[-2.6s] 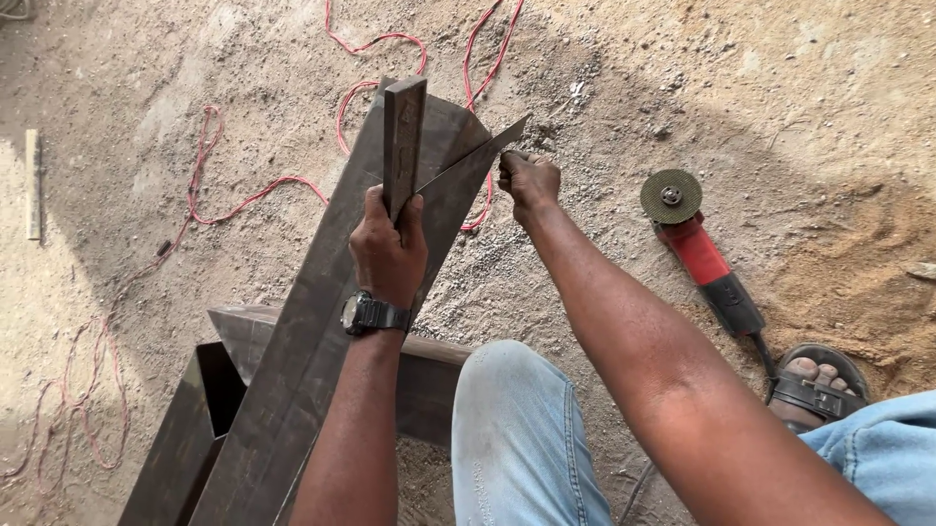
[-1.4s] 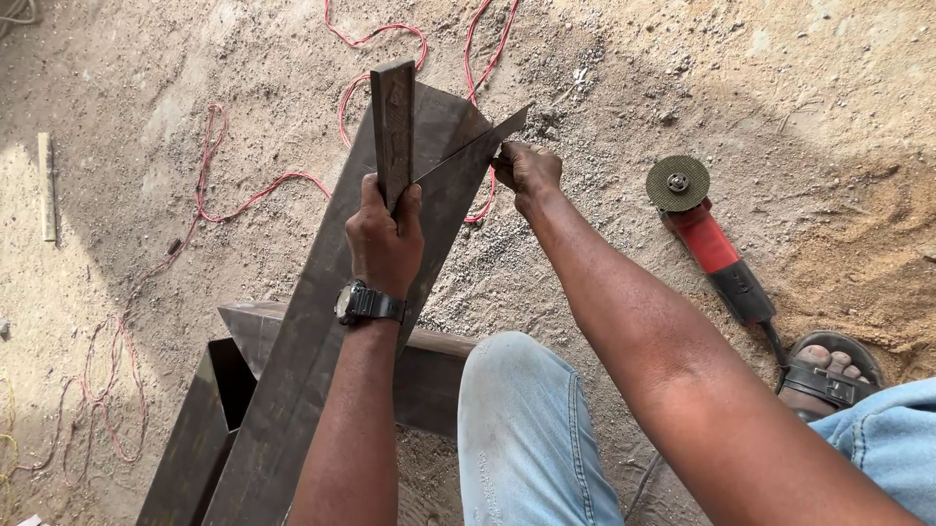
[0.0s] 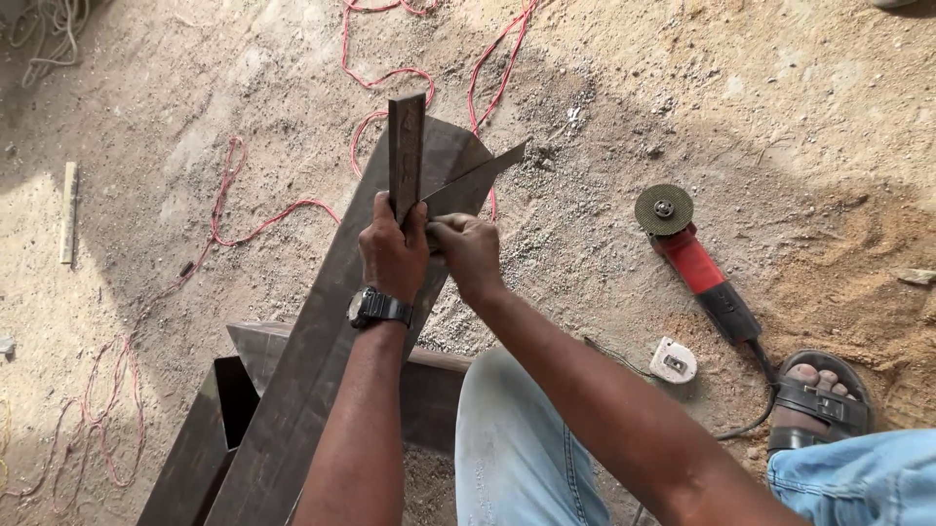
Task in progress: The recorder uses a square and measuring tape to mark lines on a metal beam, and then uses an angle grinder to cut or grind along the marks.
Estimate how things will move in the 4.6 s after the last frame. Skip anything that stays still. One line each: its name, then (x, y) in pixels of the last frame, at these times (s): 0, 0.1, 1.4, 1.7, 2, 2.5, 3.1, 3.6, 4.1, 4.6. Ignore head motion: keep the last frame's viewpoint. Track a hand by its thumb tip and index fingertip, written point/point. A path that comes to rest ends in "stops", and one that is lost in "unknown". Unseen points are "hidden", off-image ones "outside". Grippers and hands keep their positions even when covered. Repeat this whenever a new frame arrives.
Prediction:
metal try square: (427, 200) (428, 200) (524, 215) (606, 196) (779, 131) (787, 184) (833, 158) stops
red and black angle grinder: (696, 269) (696, 269) (696, 269) (696, 269) (696, 269) (696, 269) (686, 241) (707, 241) (698, 226) (487, 146)
left hand: (420, 201)/(403, 199) (419, 200)/(402, 198) (488, 241)/(478, 234) (486, 338)/(461, 311) (350, 402)/(328, 392) (365, 366)/(335, 354) (372, 390)/(325, 386) (374, 396)/(333, 368) (354, 387)/(318, 353) (348, 340)/(327, 305)
right hand: (438, 221)/(433, 225) (447, 221)/(443, 225) (536, 204)/(528, 210) (608, 193)/(593, 201) (802, 109)/(785, 138) (740, 219)/(734, 207) (704, 251)/(746, 233) (714, 274)/(752, 265) (704, 261)/(736, 271) (546, 223)/(570, 229)

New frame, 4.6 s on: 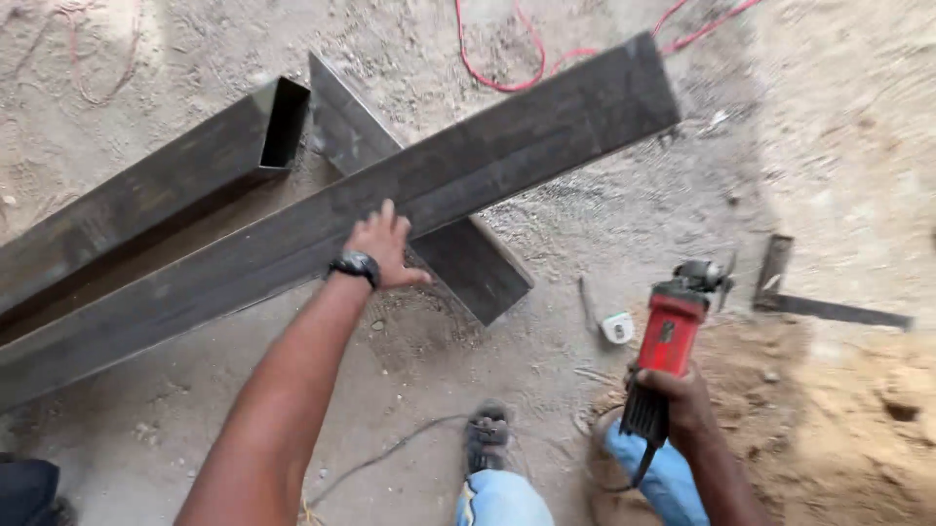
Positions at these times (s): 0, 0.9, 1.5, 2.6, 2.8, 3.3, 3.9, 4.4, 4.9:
red and black angle grinder: (665, 351) outside (793, 268) (712, 190) (716, 190) (692, 187) (696, 186) (698, 183) (701, 178)
left hand: (425, 279)/(399, 219) outside (789, 409)/(743, 368) (703, 184)/(715, 198) (698, 181)/(711, 197) (687, 177)/(698, 186) (687, 171)/(697, 183) (689, 169)/(697, 178) (693, 161)/(702, 174)
right hand: (644, 375)/(639, 362) outside/(869, 505) (765, 276)/(762, 276) (687, 200)/(710, 192) (686, 196)/(703, 202) (671, 195)/(694, 187) (684, 197)/(699, 192) (680, 193)/(700, 188) (686, 188)/(701, 195)

